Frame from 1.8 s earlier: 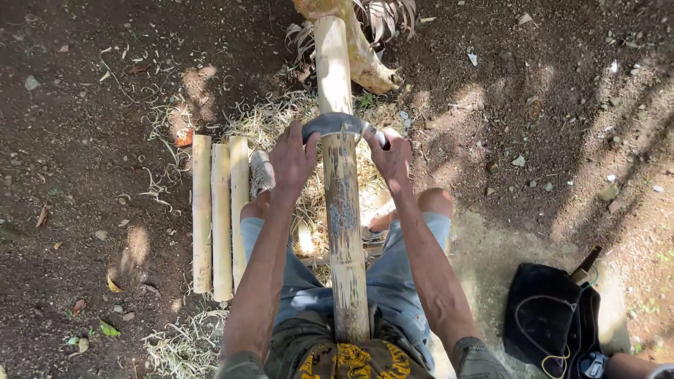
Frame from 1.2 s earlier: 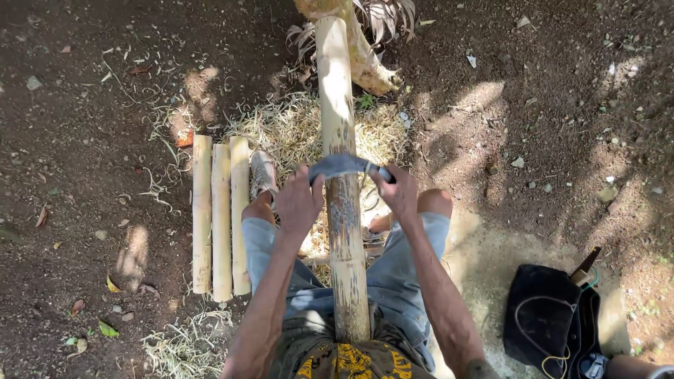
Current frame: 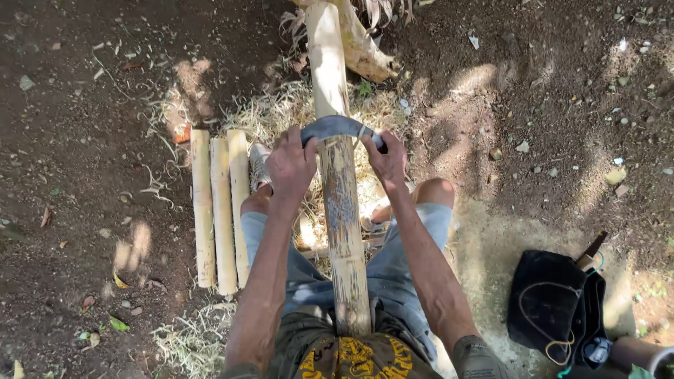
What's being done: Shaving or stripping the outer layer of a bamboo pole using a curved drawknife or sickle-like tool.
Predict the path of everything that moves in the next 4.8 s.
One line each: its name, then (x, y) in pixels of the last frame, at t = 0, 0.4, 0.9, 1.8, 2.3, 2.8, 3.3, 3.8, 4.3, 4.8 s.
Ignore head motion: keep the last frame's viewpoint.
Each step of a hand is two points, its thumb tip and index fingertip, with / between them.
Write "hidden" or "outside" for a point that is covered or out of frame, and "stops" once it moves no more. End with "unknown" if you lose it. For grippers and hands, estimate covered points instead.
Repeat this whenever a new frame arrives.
curved steel sickle: (339, 125) (345, 158) (342, 83) (346, 119) (350, 182) (341, 176) (333, 170) (338, 158) (321, 80) (321, 73)
left hand: (314, 134)/(299, 132) (320, 171)/(304, 163) (317, 91)/(305, 90) (322, 130)/(306, 125) (324, 197)/(308, 196) (353, 264)/(322, 237) (350, 266)/(340, 237) (317, 220)/(298, 201) (292, 91)/(293, 97) (295, 85)/(292, 90)
right hand: (363, 133)/(375, 146) (366, 165)/(376, 165) (370, 92)/(376, 96) (366, 131)/(371, 137) (369, 192)/(377, 190) (370, 199)/(379, 212) (368, 196)/(376, 198) (375, 174)/(390, 183) (359, 80)/(369, 88) (360, 75)/(373, 78)

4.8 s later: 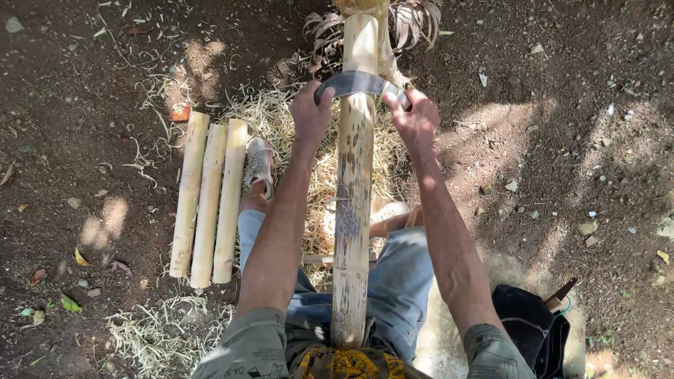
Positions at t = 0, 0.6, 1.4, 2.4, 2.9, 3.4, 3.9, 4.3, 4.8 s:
curved steel sickle: (358, 82) (362, 134) (362, 118) (365, 133) (364, 190) (368, 105) (369, 111) (364, 147) (370, 159)
left hand: (331, 88)/(326, 93) (335, 139)/(327, 138) (340, 125)/(329, 130) (339, 141)/(325, 143) (337, 200)/(322, 192) (345, 107)/(331, 111) (344, 115)/(331, 117) (342, 156)/(325, 146) (348, 168)/(334, 163)
right hand: (395, 92)/(406, 97) (391, 151)/(402, 162) (392, 129)/(400, 140) (391, 145)/(400, 154) (391, 201)/(401, 208) (394, 120)/(396, 130) (395, 125)/(398, 133) (388, 161)/(396, 177) (396, 179)/(395, 178)

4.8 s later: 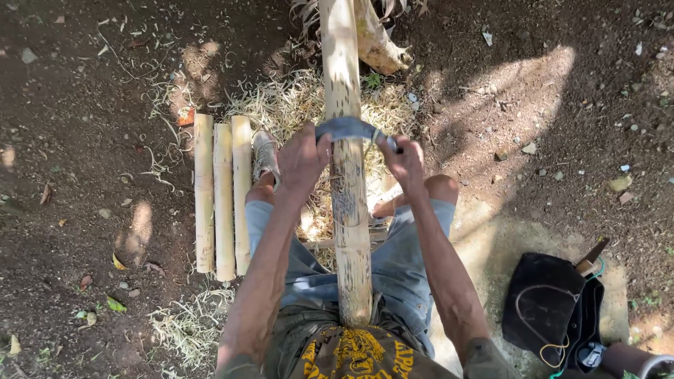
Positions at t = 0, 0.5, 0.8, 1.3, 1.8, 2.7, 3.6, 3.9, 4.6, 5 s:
curved steel sickle: (351, 127) (341, 62) (344, 86) (349, 157) (346, 77) (355, 152) (341, 143) (341, 137) (331, 55) (336, 71)
left hand: (327, 138)/(313, 136) (316, 66)/(303, 69) (320, 94)/(305, 93) (321, 163)/(309, 164) (322, 80)/(306, 77) (338, 168)/(320, 152) (370, 253)/(354, 218) (347, 216)/(321, 190) (306, 71)/(297, 68) (311, 87)/(299, 87)
right hand: (382, 144)/(382, 144) (369, 75)/(378, 79) (370, 101)/(378, 109) (376, 167)/(383, 170) (376, 89)/(380, 91) (379, 169)/(381, 181) (376, 160)/(387, 162) (377, 149)/(387, 159) (368, 54)/(372, 57) (367, 76)/(374, 85)

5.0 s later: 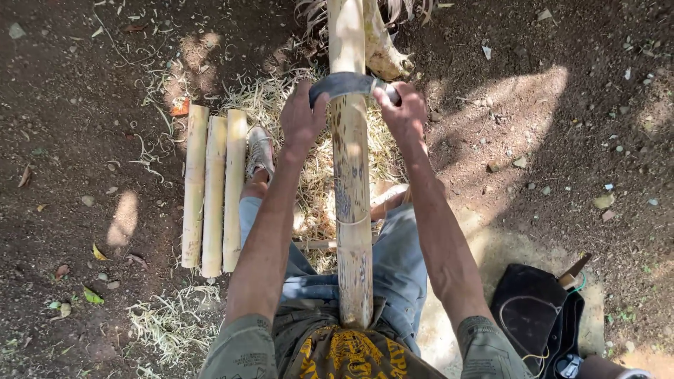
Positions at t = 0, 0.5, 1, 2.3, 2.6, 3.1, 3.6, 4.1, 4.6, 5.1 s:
curved steel sickle: (351, 82) (356, 146) (358, 119) (363, 168) (360, 118) (356, 98) (362, 166) (358, 79) (357, 121) (358, 123)
left hand: (325, 96)/(313, 94) (331, 157)/(319, 151) (333, 133)/(322, 132) (335, 183)/(326, 184) (332, 129)/(322, 128) (333, 103)/(320, 90) (339, 177)/(326, 172) (333, 88)/(321, 86) (335, 133)/(321, 129) (334, 132)/(320, 127)
right hand: (381, 90)/(387, 99) (383, 152)/(395, 154) (386, 126)/(396, 135) (388, 173)/(399, 176) (386, 124)/(394, 136) (379, 103)/(389, 113) (385, 174)/(391, 182) (388, 82)/(391, 85) (379, 129)/(390, 127) (378, 131)/(384, 140)

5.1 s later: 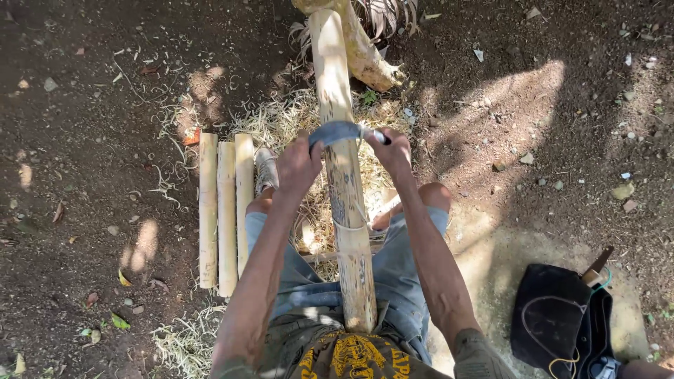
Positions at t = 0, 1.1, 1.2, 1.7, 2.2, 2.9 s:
curved steel sickle: (344, 131) (351, 169) (351, 163) (343, 93) (346, 139) (343, 104)
left hand: (319, 142)/(306, 139) (327, 181)/(313, 178) (327, 175)/(312, 168) (319, 105)/(307, 101) (324, 152)/(312, 152) (321, 109)/(309, 103)
right hand: (367, 136)/(374, 145) (373, 173)/(377, 175) (372, 168)/(378, 171) (367, 101)/(368, 108) (367, 147)/(372, 150) (371, 110)/(373, 110)

